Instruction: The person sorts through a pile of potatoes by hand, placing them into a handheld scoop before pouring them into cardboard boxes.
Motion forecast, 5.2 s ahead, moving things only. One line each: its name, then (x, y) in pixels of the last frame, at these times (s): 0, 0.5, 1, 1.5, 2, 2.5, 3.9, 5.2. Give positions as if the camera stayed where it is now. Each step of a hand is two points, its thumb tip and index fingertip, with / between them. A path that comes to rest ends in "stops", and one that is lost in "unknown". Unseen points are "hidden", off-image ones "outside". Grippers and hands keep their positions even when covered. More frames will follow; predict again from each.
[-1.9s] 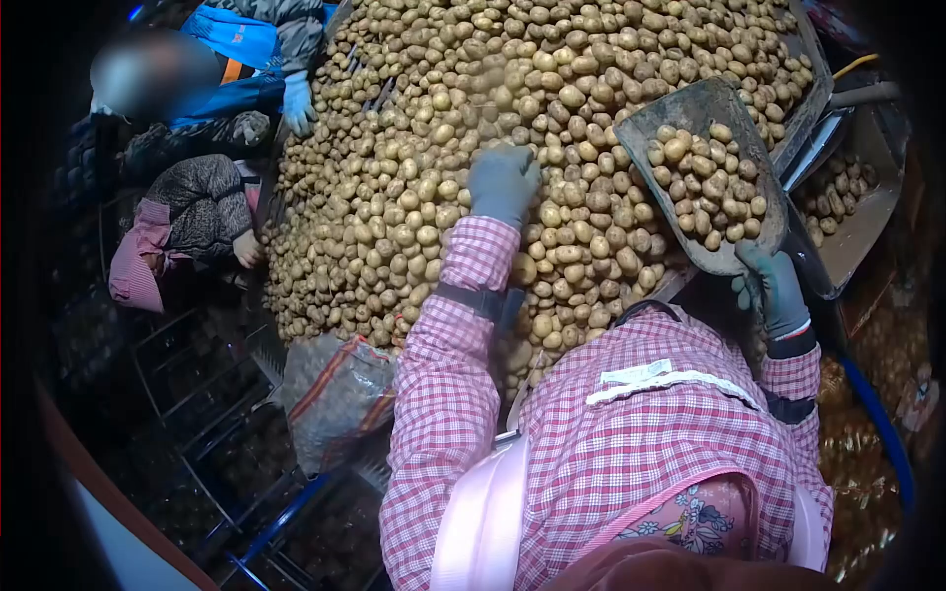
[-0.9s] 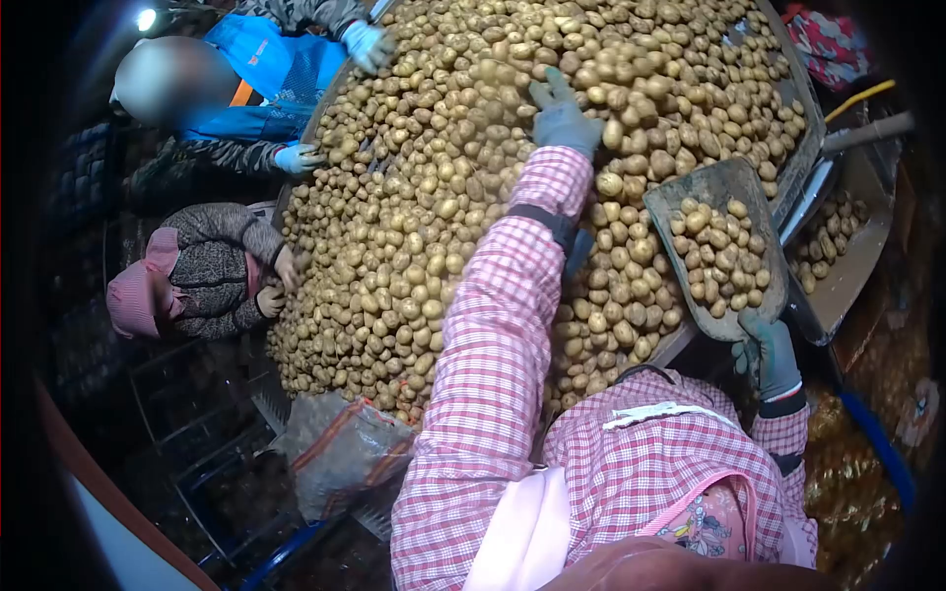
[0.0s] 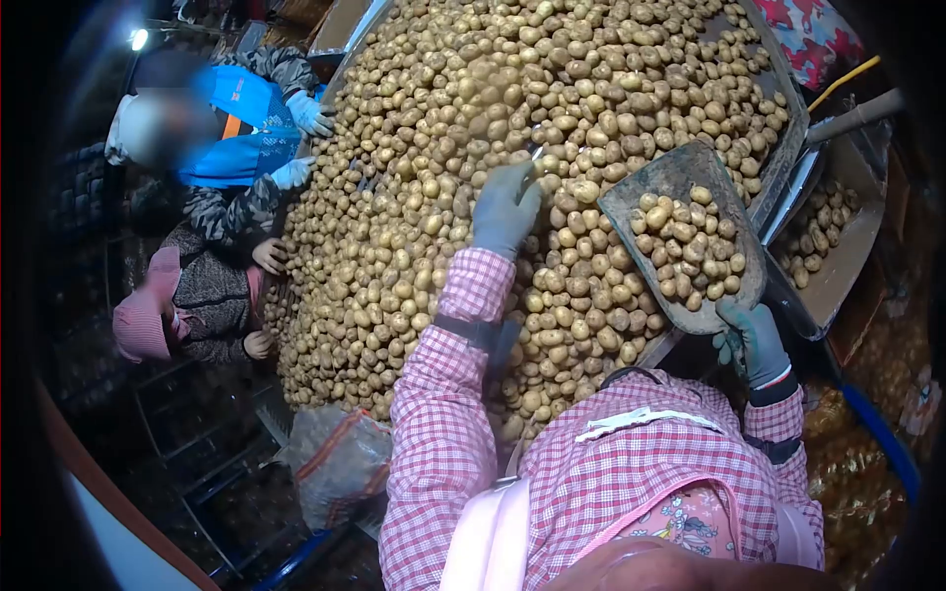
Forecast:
left hand: (533, 182)/(524, 169) (542, 105)/(522, 98) (531, 156)/(520, 142) (564, 175)/(563, 147) (514, 150)/(506, 136) (517, 132)/(503, 125) (500, 127)/(493, 117) (518, 101)/(501, 92)

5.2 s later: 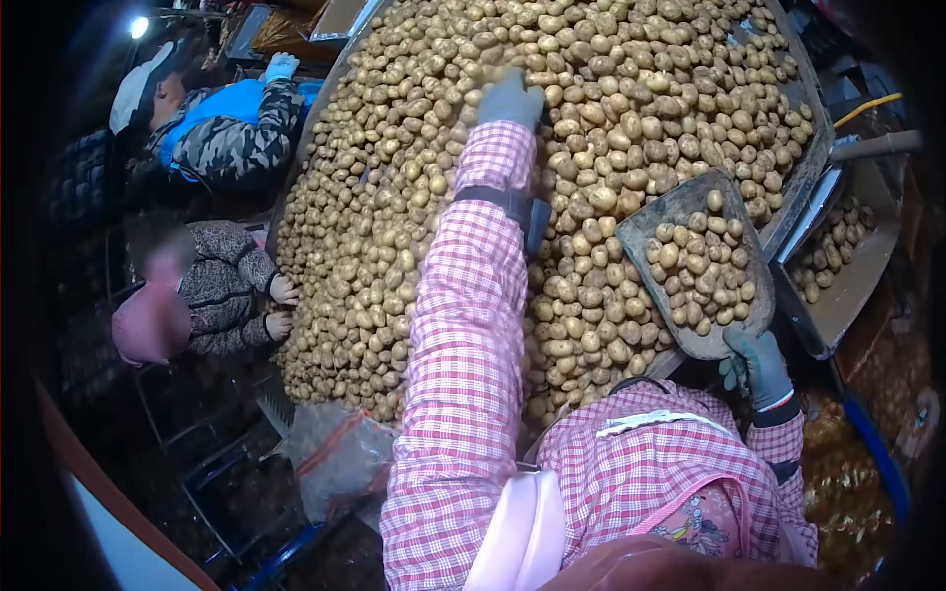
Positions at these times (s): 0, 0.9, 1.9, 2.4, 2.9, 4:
left hand: (535, 95)/(516, 84) (554, 234)/(578, 188) (573, 194)/(570, 175) (520, 185)/(524, 172) (523, 155)/(512, 147) (504, 179)/(497, 168)

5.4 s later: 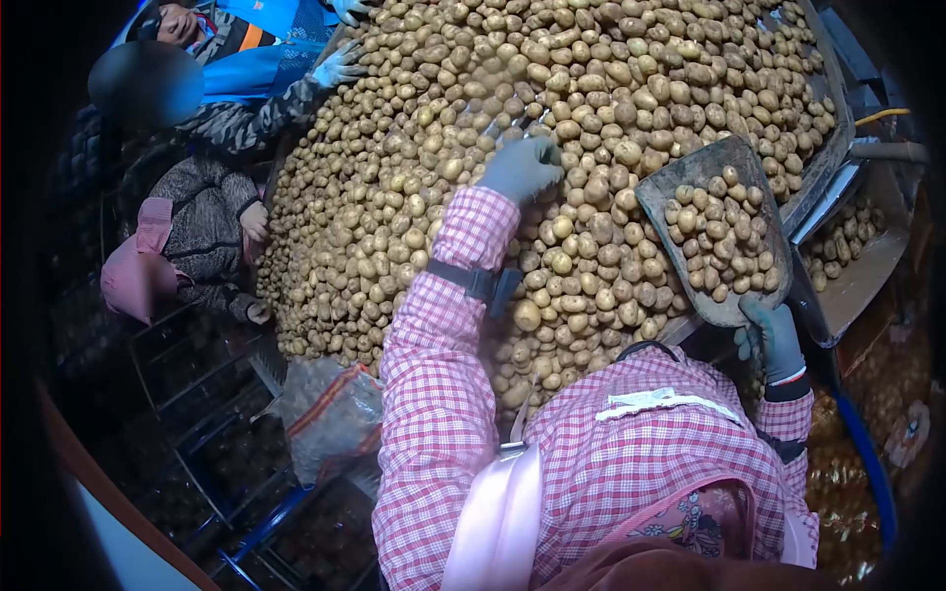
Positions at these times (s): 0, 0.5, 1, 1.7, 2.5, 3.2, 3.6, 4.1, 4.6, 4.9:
left hand: (558, 176)/(552, 165) (569, 204)/(568, 197) (551, 170)/(564, 158) (563, 139)/(563, 137) (602, 174)/(584, 157) (532, 173)/(522, 170) (527, 168)/(522, 160) (555, 154)/(548, 155) (546, 150)/(539, 142) (575, 146)/(548, 135)

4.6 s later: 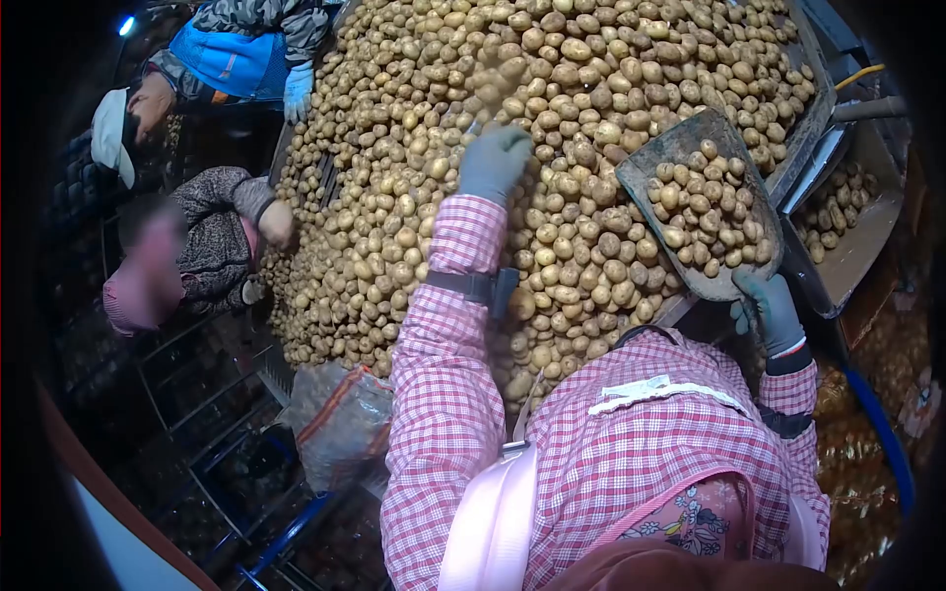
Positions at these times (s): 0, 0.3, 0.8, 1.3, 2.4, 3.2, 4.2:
gray-green scoop: (701, 204) (700, 205) (693, 205) (693, 203) (690, 202) (693, 203) (720, 249)
scoopful of potatoes: (708, 210) (708, 210) (700, 210) (698, 206) (697, 205) (698, 206) (719, 254)
left hand: (526, 141)/(520, 134) (555, 135)/(528, 127) (613, 149)/(596, 139) (483, 131)/(461, 125) (469, 125)/(465, 109) (448, 113)/(442, 103) (692, 252)/(690, 215)
right hand: (740, 271)/(735, 292) (740, 269)/(733, 286) (736, 270)/(730, 291) (727, 274)/(717, 283) (726, 267)/(721, 283) (727, 271)/(720, 280) (736, 322)/(725, 334)

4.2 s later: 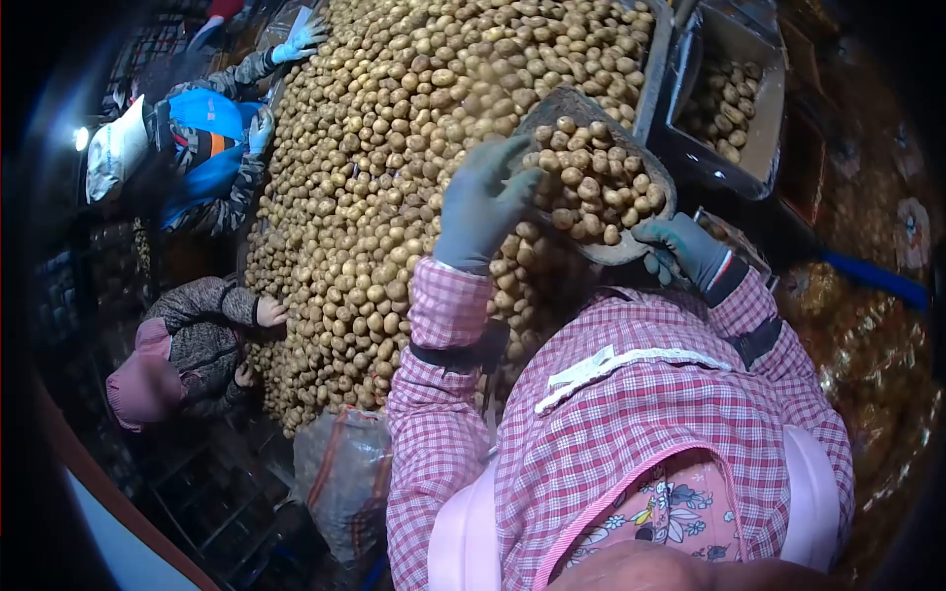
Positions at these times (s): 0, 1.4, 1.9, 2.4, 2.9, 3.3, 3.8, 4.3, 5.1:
gray-green scoop: (591, 174) (602, 208) (606, 211) (652, 167) (729, 165) (721, 167) (644, 203) (634, 206) (723, 167)
scoopful of potatoes: (593, 179) (607, 215) (610, 217) (657, 172) (731, 173) (725, 176) (648, 209) (636, 212) (725, 175)
left hand: (534, 170)/(525, 148) (581, 210)/(570, 188) (564, 190)/(562, 174) (549, 219)/(556, 205) (674, 221)/(673, 208) (652, 176)/(650, 164) (604, 162)/(601, 146) (594, 176)/(587, 161) (679, 220)/(676, 201)
right hand: (639, 228)/(637, 247) (642, 255)/(640, 277) (643, 256)/(641, 278) (685, 225)/(680, 242) (744, 233)/(733, 239) (745, 232)/(733, 239) (679, 257)/(676, 273) (671, 260)/(667, 278) (741, 231)/(729, 241)

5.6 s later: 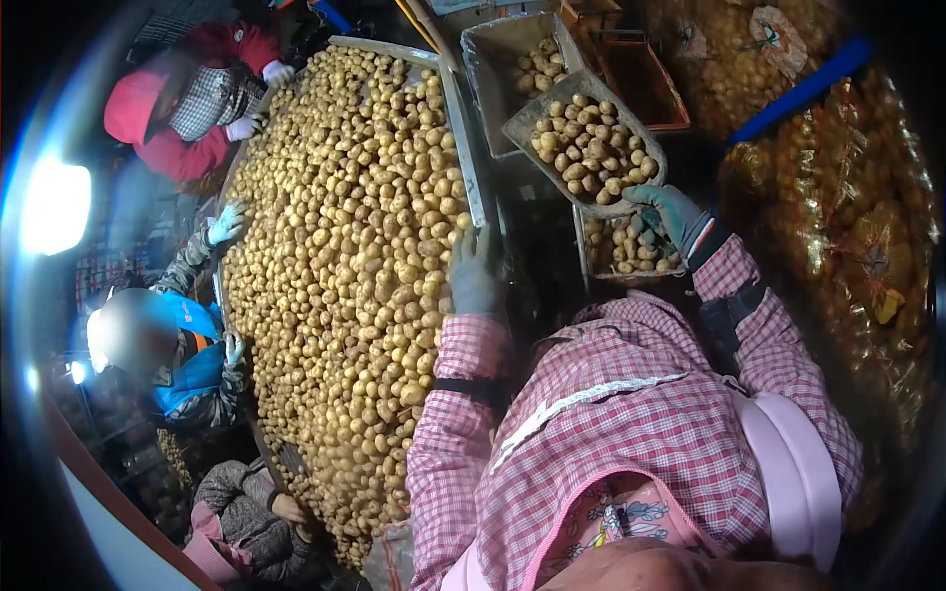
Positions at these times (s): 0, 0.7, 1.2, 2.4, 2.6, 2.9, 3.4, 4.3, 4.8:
gray-green scoop: (585, 142) (557, 24) (569, 26) outside outside (595, 37) (505, 161) (442, 169) (440, 178)
scoopful of potatoes: (593, 146) (562, 27) (571, 29) hidden hidden hidden hidden hidden hidden
left hand: (505, 257)/(487, 222) (497, 219)/(478, 175) (492, 175)/(480, 141) (501, 180)/(494, 140) (504, 189)/(492, 151) (507, 202)/(482, 168) (460, 357)/(417, 335) (353, 233)/(315, 216) (316, 229)/(287, 216)
right hand: (629, 189)/(626, 207) (589, 51)/(587, 67) (591, 54)/(585, 66) outside (574, 2)/(578, 5) (629, 63)/(621, 66) (556, 205)/(559, 218) (487, 205)/(495, 217) (486, 207)/(495, 221)

